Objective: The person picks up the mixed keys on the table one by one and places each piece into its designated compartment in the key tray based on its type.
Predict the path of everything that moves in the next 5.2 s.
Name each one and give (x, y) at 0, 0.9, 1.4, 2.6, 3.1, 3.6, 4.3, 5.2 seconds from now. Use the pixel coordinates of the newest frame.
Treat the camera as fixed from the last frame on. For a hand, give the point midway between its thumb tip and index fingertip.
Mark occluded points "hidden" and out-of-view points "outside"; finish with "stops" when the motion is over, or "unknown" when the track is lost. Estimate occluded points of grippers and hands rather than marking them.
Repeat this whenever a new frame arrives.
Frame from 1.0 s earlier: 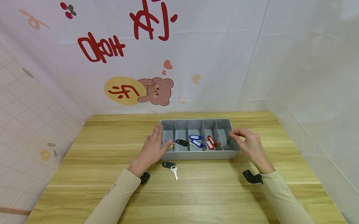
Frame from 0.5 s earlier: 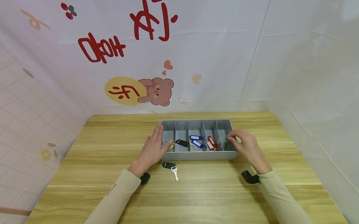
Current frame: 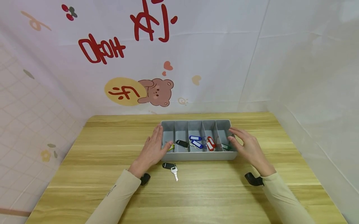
silver key with black tag: (172, 168) (172, 168) (172, 168) (172, 168) (174, 169) (183, 173) (183, 174) (183, 177)
left hand: (167, 135) (167, 134) (168, 140) (177, 171) (176, 174) (187, 175) (186, 176) (188, 182)

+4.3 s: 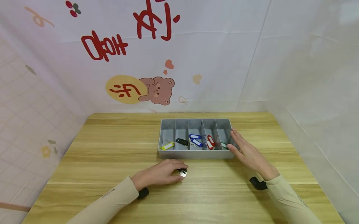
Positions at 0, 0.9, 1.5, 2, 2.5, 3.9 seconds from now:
silver key with black tag: (183, 172) (182, 174) (177, 177) (182, 171) (179, 169) (180, 141)
left hand: (186, 174) (188, 180) (186, 179) (184, 171) (182, 167) (182, 137)

